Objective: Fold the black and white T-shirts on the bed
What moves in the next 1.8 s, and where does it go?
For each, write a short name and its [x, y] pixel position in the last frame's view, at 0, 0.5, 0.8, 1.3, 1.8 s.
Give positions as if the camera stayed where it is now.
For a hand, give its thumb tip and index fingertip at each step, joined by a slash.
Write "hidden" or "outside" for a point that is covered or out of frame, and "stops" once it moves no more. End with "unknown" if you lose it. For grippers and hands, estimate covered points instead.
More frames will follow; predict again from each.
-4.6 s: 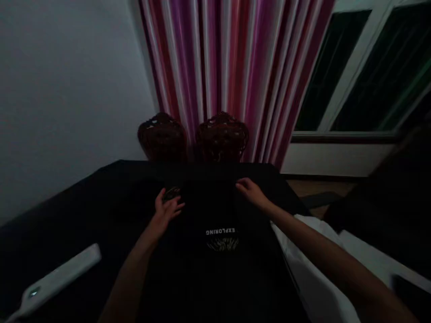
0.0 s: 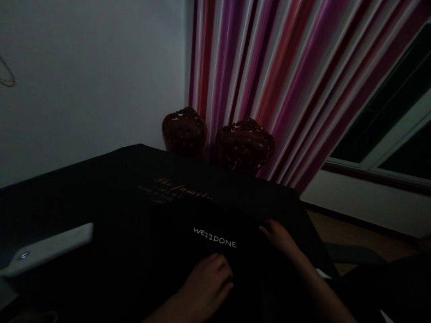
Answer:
black T-shirt with WE11DONE lettering: [212, 256] [214, 261] [212, 257] [171, 268] [177, 264]
left hand: [230, 285]/[231, 279] outside [232, 306]/[232, 305] [127, 284]/[127, 295] [163, 215]/[160, 209]
right hand: [261, 228]/[264, 226] [266, 232]/[268, 236] [256, 207]/[260, 212] [178, 196]/[180, 196] [200, 271]/[197, 246]

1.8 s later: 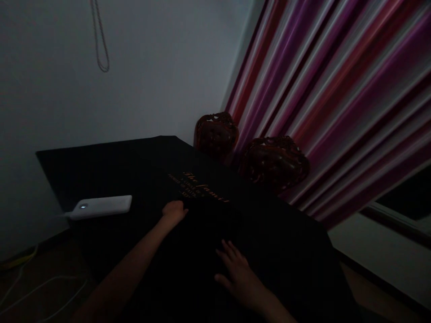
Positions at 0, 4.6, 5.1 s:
right hand: [219, 276]/[218, 250] [193, 171]/[194, 172] [182, 180]/[183, 178]

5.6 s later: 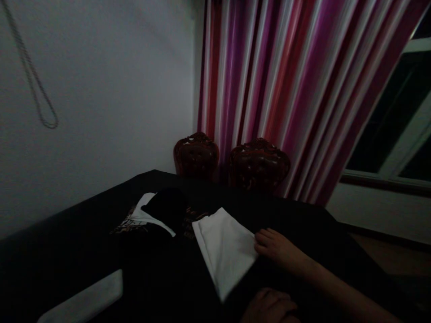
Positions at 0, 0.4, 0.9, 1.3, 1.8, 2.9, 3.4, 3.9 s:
white T-shirt with small chest emblem: [224, 249] [313, 294] [318, 288] [311, 300] outside outside [367, 288] [320, 257]
left hand: outside [254, 274]/[257, 259] [273, 284]/[278, 286] [255, 268]/[278, 266] [317, 303]/[311, 317] [271, 216]/[266, 215] unknown
right hand: [264, 250]/[257, 252] [392, 304]/[380, 297] [291, 312]/[286, 285] [301, 306]/[297, 310] outside outside unknown

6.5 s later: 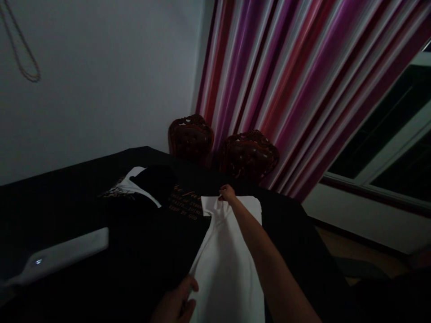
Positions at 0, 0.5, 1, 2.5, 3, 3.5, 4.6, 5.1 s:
white T-shirt with small chest emblem: [228, 265] [225, 257] [228, 240] [231, 282] [243, 282] [261, 283] [353, 303] [353, 303]
right hand: [220, 188]/[221, 189] [211, 191]/[212, 188] [216, 216]/[225, 209] [244, 251]/[243, 235] unknown

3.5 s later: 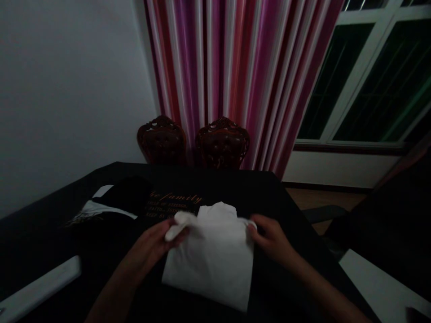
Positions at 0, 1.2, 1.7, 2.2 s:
white T-shirt with small chest emblem: [211, 254] [299, 243] stops
black T-shirt with heart logo: [127, 195] [127, 195] [126, 193] [201, 243]
left hand: [169, 230]/[179, 227] [180, 223]/[179, 217] [141, 204]/[137, 203] [169, 272]/[186, 258]

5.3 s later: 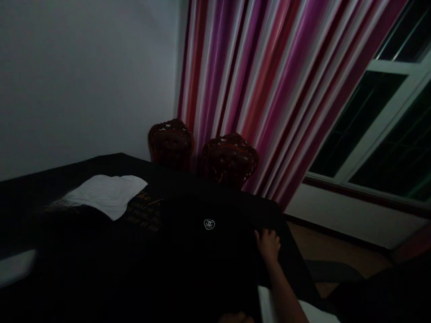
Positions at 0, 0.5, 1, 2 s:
black T-shirt with heart logo: [199, 265] [201, 272] [185, 270] [172, 253]
right hand: [259, 232]/[264, 231] [260, 230]/[261, 230] [236, 195]/[241, 193] [173, 226]/[186, 213]

